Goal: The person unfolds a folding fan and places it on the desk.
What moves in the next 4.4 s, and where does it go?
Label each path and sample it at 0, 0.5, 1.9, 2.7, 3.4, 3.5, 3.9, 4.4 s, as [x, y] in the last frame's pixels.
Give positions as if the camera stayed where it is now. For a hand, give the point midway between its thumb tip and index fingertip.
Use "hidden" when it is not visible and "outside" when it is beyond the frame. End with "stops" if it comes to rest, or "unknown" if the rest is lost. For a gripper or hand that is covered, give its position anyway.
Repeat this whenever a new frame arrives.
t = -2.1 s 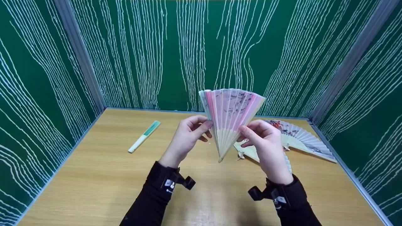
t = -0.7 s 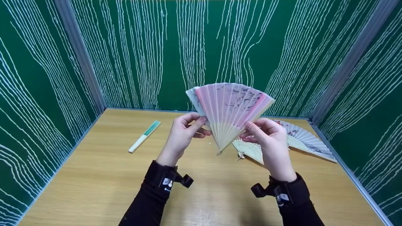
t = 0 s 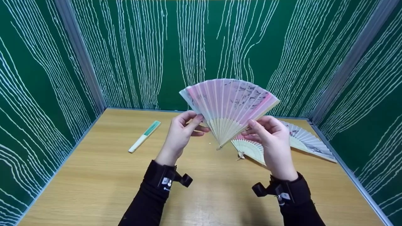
pink and pale blue folding fan: [227, 107] [227, 102] [225, 95] [224, 92] [222, 87] [222, 87] [221, 85] [221, 82]
left hand: [210, 115] [207, 113] [201, 110] [197, 110] [194, 107] stops

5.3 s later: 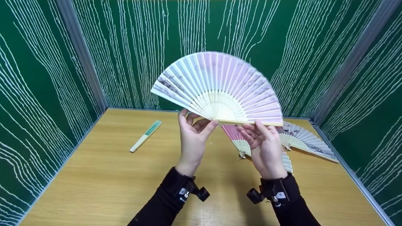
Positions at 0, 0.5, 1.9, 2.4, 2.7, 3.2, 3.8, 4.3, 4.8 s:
pink and pale blue folding fan: [220, 87] [201, 83] [215, 155] stops
green folding fan: [146, 136] [146, 136] [146, 136] [149, 138] [174, 129] [233, 124] [239, 127] [227, 134] [227, 136]
left hand: [212, 113] [199, 109] [178, 136] [149, 143] [173, 144] [230, 141] [238, 130] [232, 124] [231, 126]
right hand: [263, 120] [251, 126] [230, 142] [228, 146] [224, 144] [242, 127] [248, 129] [236, 136] [236, 136]

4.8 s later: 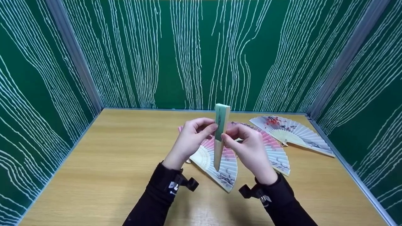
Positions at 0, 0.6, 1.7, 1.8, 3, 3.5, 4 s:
green folding fan: [220, 134] [221, 134] [222, 128] [223, 128] [225, 120] [223, 116] [222, 114]
left hand: [226, 124] [224, 124] [220, 122] [220, 122] [214, 117] [210, 114] [206, 112]
right hand: [231, 134] [234, 133] [240, 127] [240, 127] [250, 122] stops

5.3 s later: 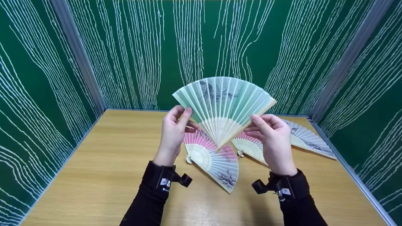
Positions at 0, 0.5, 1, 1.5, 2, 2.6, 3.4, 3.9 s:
green folding fan: [223, 107] [223, 106] [224, 104] [225, 102] [225, 100] [224, 97] [224, 95] [223, 87]
left hand: [199, 110] [198, 111] [198, 109] [196, 110] [195, 110] [192, 109] [190, 108] [187, 106]
right hand: [262, 118] [265, 115] [267, 115] [269, 114] [271, 113] [271, 113] [272, 113] [276, 113]

